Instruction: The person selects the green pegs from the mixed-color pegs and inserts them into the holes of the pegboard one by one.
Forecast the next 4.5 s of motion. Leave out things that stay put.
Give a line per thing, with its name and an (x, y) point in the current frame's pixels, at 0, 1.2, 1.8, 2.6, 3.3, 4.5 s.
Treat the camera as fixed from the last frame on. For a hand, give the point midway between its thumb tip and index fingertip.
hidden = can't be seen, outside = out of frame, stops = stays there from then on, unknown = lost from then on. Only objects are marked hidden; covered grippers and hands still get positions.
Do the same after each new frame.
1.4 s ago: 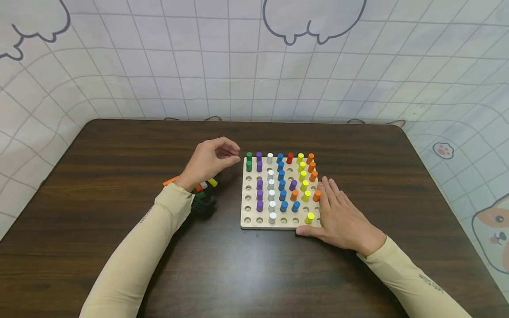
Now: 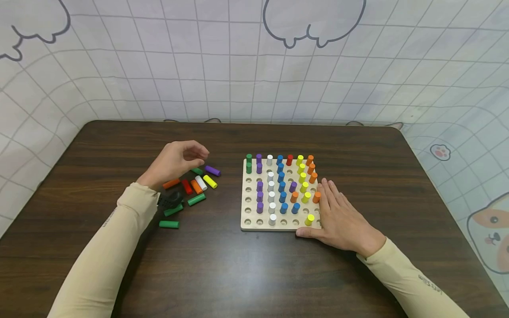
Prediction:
green peg: (196, 170) (192, 169) (193, 168) (193, 167) (192, 163) (210, 159)
left hand: (206, 160) (196, 166) (196, 168) (196, 167) (195, 164) (213, 161)

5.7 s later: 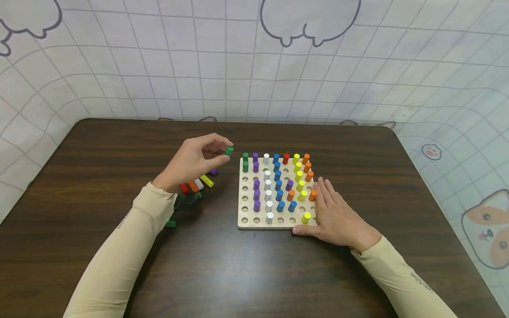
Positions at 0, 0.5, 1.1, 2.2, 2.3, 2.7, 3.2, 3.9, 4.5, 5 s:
green peg: (228, 152) (238, 155) (242, 162) (245, 171) (245, 172) stops
left hand: (231, 154) (240, 157) (243, 165) (245, 172) (246, 173) (246, 173) (246, 174) (236, 163) (214, 167) (198, 173)

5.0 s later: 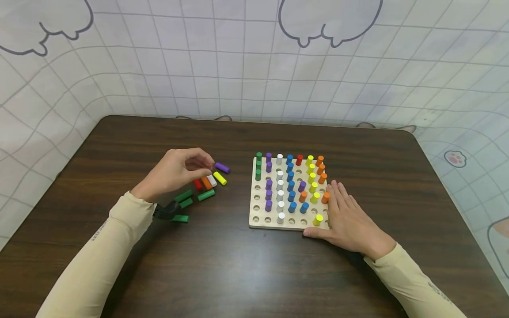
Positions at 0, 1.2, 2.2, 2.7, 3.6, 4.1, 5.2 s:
green peg: (184, 196) (184, 196) (186, 194) (187, 193) (186, 191) (186, 190) (197, 181)
left hand: (212, 171) (189, 187) (189, 191) (189, 192) (190, 191) (189, 191) (200, 183)

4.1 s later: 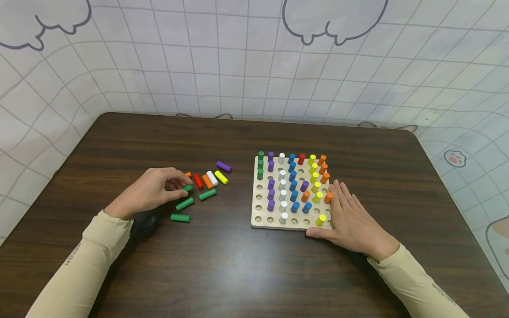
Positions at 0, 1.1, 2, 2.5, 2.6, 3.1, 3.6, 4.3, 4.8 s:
green peg: (187, 189) (198, 180) (229, 174) (244, 172) (246, 171) (253, 172) (255, 174) (258, 179) (259, 182)
left hand: (190, 190) (202, 182) (231, 176) (245, 175) (247, 175) (254, 175) (256, 177) (259, 181) (259, 182)

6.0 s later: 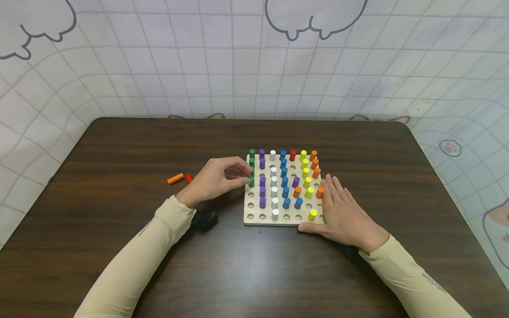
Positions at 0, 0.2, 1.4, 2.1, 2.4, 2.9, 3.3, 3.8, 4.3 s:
left hand: (249, 178) (245, 175) (209, 180) (205, 187) (205, 190) (206, 193) (208, 195) (209, 199) (209, 201)

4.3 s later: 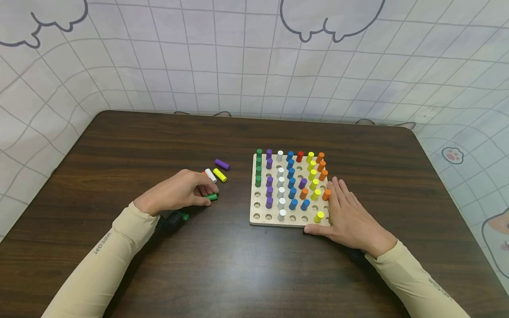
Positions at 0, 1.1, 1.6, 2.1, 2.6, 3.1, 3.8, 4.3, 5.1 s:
green peg: (210, 197) (215, 190) (219, 188) (227, 182) (238, 181) (249, 180) (256, 185) (257, 189) (258, 191)
left hand: (215, 199) (218, 191) (221, 188) (228, 185) (238, 183) (248, 182) (255, 187) stops

